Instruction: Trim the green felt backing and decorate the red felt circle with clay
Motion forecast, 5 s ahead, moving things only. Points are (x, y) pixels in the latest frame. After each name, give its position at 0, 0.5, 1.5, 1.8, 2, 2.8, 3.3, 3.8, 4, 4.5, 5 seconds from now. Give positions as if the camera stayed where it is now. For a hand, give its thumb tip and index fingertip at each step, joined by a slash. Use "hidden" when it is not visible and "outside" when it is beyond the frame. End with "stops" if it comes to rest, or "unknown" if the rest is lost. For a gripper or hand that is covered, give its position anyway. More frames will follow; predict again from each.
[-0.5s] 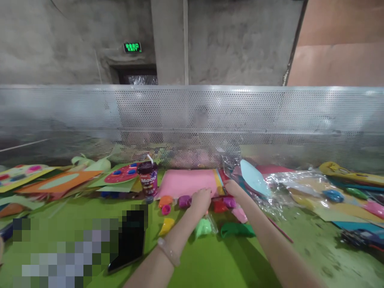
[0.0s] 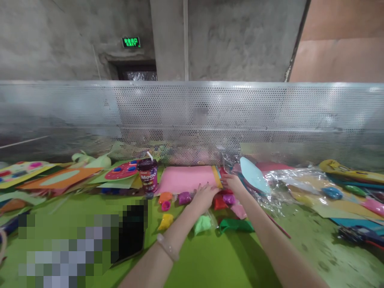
right hand: (219, 174)/(219, 174) (218, 174)/(217, 173) (217, 174)/(219, 166) (220, 176)/(221, 172) (219, 177)/(220, 174) (217, 175)/(216, 176) unknown

